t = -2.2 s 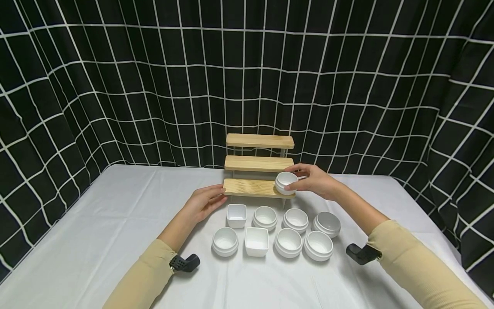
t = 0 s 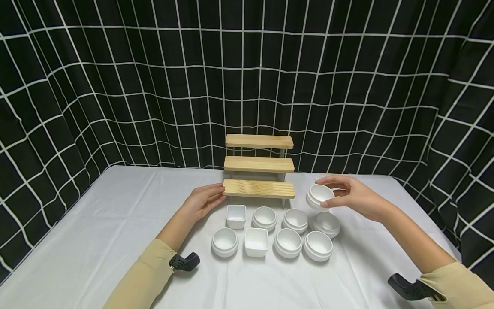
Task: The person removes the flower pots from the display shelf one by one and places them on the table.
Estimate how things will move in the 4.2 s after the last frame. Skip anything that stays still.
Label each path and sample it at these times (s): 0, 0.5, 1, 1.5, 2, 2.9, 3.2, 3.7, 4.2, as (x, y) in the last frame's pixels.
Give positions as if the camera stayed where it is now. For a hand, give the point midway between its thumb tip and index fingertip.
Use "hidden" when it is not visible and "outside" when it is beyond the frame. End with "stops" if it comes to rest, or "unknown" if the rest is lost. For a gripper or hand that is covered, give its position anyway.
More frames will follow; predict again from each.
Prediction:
round white ceramic flower pot: (320, 197) (335, 208) (346, 216) (352, 225) (355, 234) (353, 247) (352, 249) stops
right hand: (323, 190) (337, 200) (346, 207) (352, 215) (355, 223) (351, 236) stops

